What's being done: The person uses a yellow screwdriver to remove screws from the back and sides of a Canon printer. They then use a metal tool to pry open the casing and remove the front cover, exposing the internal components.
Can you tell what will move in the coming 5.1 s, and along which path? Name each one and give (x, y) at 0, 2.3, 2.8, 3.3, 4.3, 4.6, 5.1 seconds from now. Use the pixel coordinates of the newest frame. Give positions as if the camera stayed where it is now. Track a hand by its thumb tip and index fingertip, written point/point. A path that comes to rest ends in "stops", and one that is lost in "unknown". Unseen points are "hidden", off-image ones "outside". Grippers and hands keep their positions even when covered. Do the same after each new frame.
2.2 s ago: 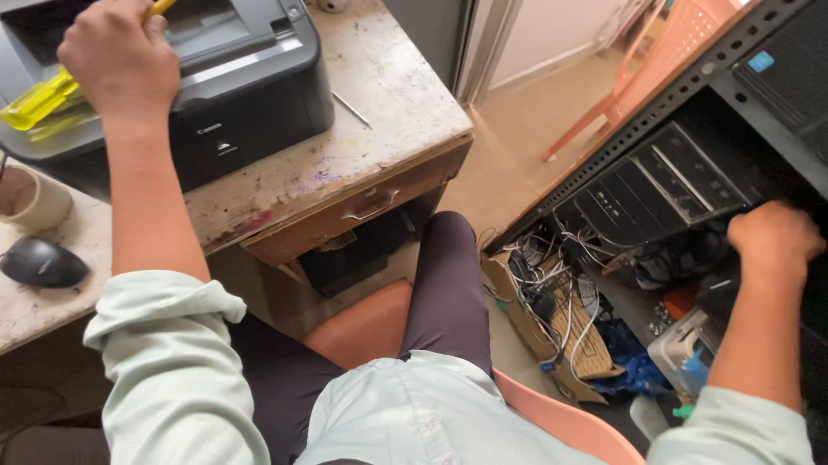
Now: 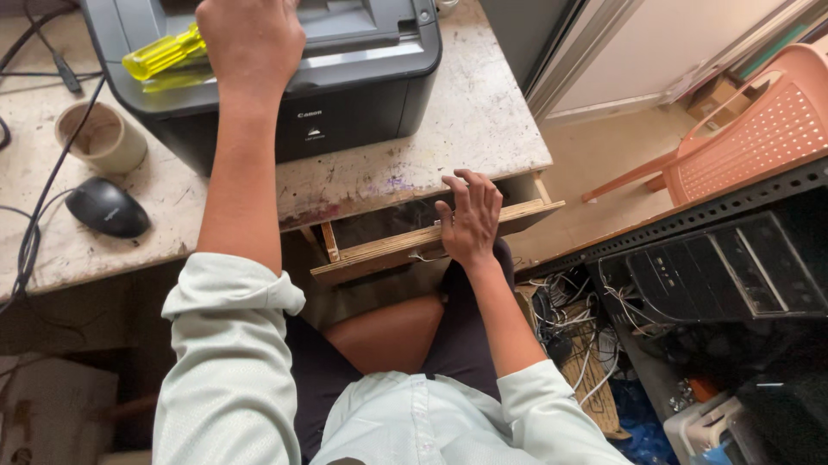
yellow screwdriver: (239, 23) hidden hidden (291, 18) (499, 193) (365, 236) (517, 131)
grey Canon printer: (285, 71) (285, 71) (285, 71) (285, 71) (316, 62) (337, 68) (357, 57)
wooden desk drawer: (433, 248) (431, 228) stops
metal padlock: (446, 4) (546, 116) hidden hidden hidden hidden hidden
right hand: (438, 202)/(446, 178) (555, 97)/(550, 75) unknown

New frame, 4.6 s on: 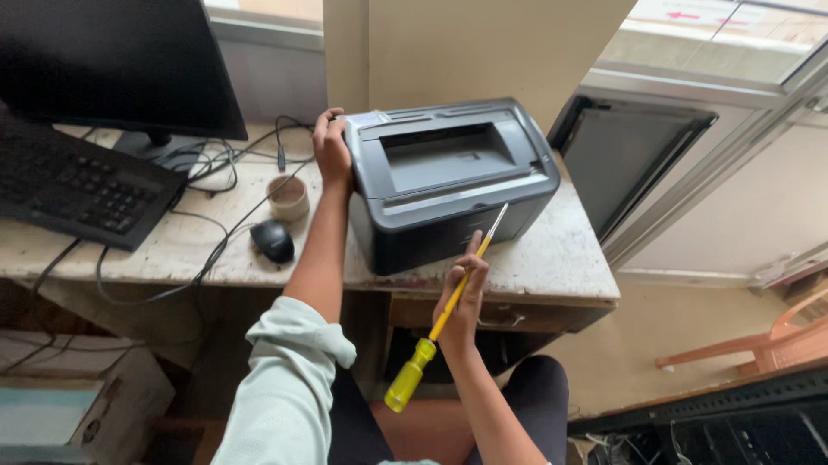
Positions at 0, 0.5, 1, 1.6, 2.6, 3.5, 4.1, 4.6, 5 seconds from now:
yellow screwdriver: (450, 305) (586, 253) (519, 237) (526, 243) (532, 247) (539, 245) (537, 244) (529, 236) (531, 236)
grey Canon printer: (446, 181) (433, 191) (427, 190) (446, 186) (444, 191) (453, 197) (441, 205) (425, 205) (426, 200)
black power cable: (233, 232) (233, 232) (342, 206) (317, 218) (301, 190) (313, 183) (220, 153) (126, 235) (126, 235)
left hand: (342, 126)/(344, 114) (476, 282)/(426, 234) (446, 284)/(434, 279) (349, 225)/(331, 230) (336, 176)/(344, 166) (367, 184)/(342, 189) (261, 155)/(239, 145) (68, 174)/outside (303, 250)/(296, 226)
right hand: (461, 264)/(453, 264) (585, 212)/(562, 221) (514, 191)/(498, 191) (526, 203)/(508, 205) (537, 198)/(515, 202) (542, 200)/(517, 204) (544, 201)/(519, 204) (530, 195)/(510, 196) (532, 193)/(516, 204)

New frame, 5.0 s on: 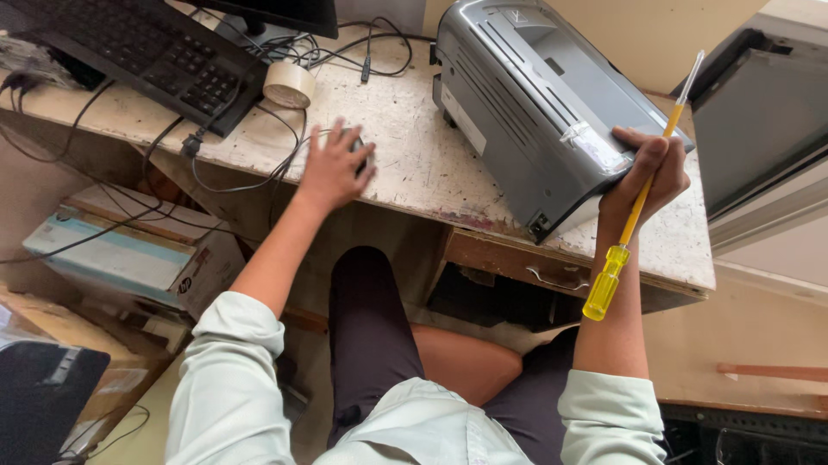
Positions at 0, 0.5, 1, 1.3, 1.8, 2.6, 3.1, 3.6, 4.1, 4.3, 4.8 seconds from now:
yellow screwdriver: (644, 189) (635, 194) (632, 200) (630, 200) (599, 244) (675, 280) (652, 283) (660, 267) (657, 268) (652, 258) (659, 278)
grey Canon printer: (550, 114) (547, 118) (552, 110) (545, 114) (543, 116) (580, 140) (570, 125) (567, 116) (566, 117) (574, 118) (546, 107)
black computer mouse: (352, 155) (284, 138) (275, 145) stops
roll of tape: (288, 85) (303, 70) (306, 55) (327, 61) (361, 71) stops
left hand: (377, 167)/(374, 141) (341, 125)/(342, 82) (283, 94)/(264, 69) (340, 88)/(320, 58) (431, 60)/(424, 55) (597, 167)/(571, 108) (565, 99)/(551, 69) (569, 99)/(553, 72) (569, 97)/(550, 72) (572, 106)/(557, 73) (640, 181)/(688, 102)
right hand: (665, 136)/(633, 148) (594, 176)/(628, 163) (596, 159)/(634, 169) (594, 159)/(629, 171) (582, 198)/(612, 222) (708, 259)/(722, 248) (656, 251)/(655, 248) (669, 234)/(660, 234) (663, 233)/(656, 233) (663, 232)/(644, 233) (654, 229)/(647, 228)

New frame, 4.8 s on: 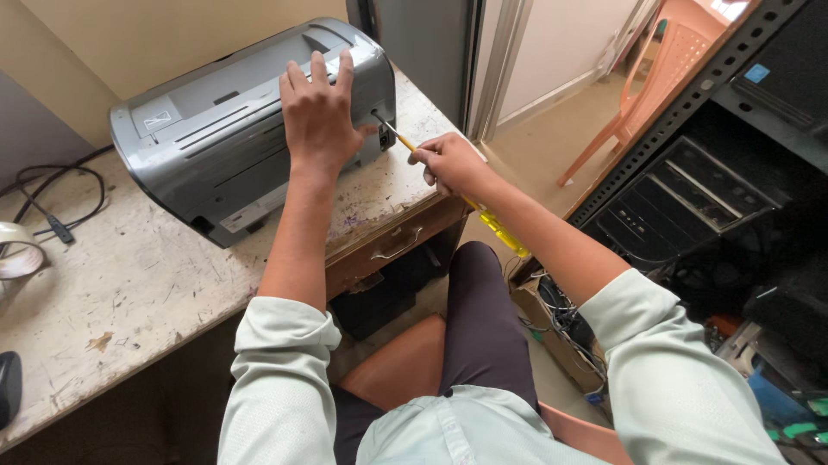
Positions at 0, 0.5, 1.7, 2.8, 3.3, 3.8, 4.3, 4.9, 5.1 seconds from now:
yellow screwdriver: (450, 185) (455, 175) (454, 153) (471, 175) (463, 165) (465, 175) (455, 182) (444, 160) (436, 158)
left hand: (375, 129)/(343, 52) (399, 127)/(400, 127) (365, 85)/(303, 60) (617, 363)/(636, 319) (630, 338)/(645, 295) (662, 384)/(691, 318) (494, 179)/(495, 120) (402, 123)/(401, 134) (403, 121)/(407, 126)
right hand: (416, 155)/(414, 156) (418, 144)/(415, 155) (479, 166)/(483, 165) (492, 190)/(492, 185) (485, 186)/(485, 182) (487, 198)/(478, 188) (466, 204)/(475, 186) (472, 194)/(469, 175) (468, 199)/(478, 172)

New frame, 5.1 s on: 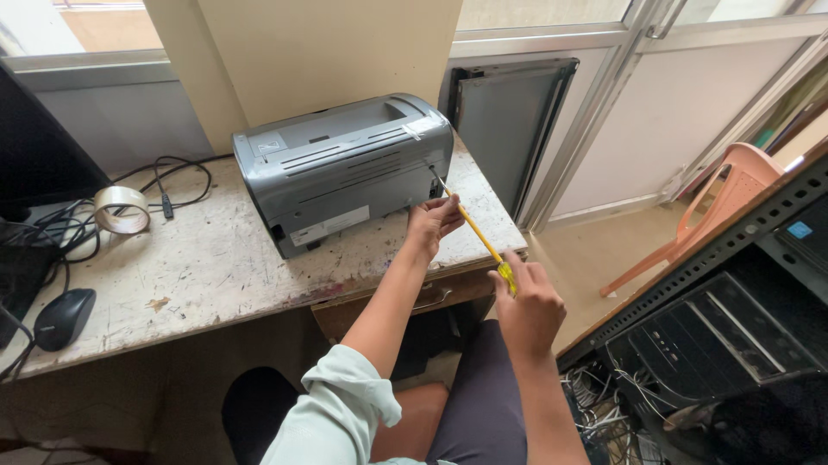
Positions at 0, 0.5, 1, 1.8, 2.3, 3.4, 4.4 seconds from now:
left hand: (457, 195)/(460, 200) (462, 194)/(473, 191) (463, 194)/(468, 202) (471, 204)/(479, 200) (470, 204)/(478, 202) (467, 198)/(478, 194) (475, 218)/(476, 212)
right hand: (497, 274)/(511, 253) (500, 267)/(504, 274) (501, 262)/(518, 247) (505, 270)/(505, 271) (506, 268)/(513, 264) (508, 265)/(515, 262) (507, 278)/(509, 283)

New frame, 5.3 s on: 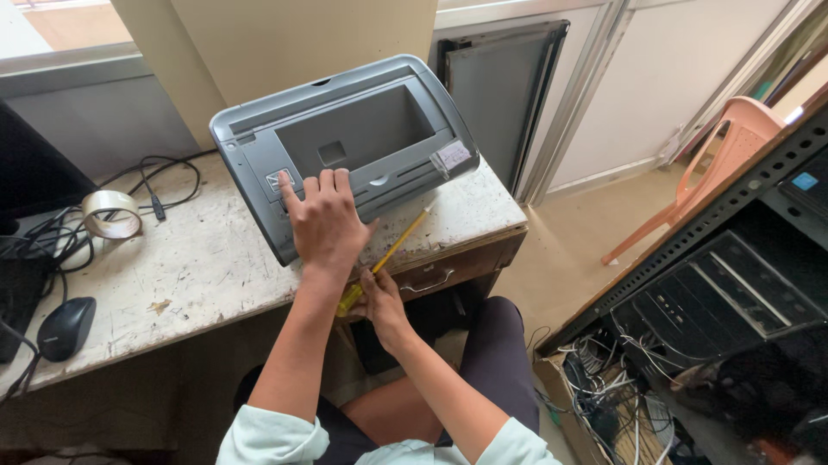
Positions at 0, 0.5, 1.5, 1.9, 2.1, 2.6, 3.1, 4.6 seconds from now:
yellow screwdriver: (383, 261) (392, 238) (425, 272) (494, 158) (486, 154) (362, 218) (354, 259) (406, 287)
grey Canon printer: (344, 152) (352, 157) (346, 158) (340, 157) (340, 157) (340, 157) (340, 157) (364, 160)
left hand: (380, 220)/(338, 180) (379, 220)/(351, 187) (326, 159)/(295, 129) (349, 256)/(347, 257) (363, 270)/(361, 268) (304, 292)/(305, 269) (78, 303)/(81, 306) (272, 165)/(286, 167)
right hand: (368, 270)/(360, 262) (380, 243)/(367, 235) (429, 322)/(434, 311) (449, 193)/(468, 193) (462, 193)/(478, 187) (321, 273)/(346, 273) (352, 324)/(378, 330) (436, 328)/(433, 300)

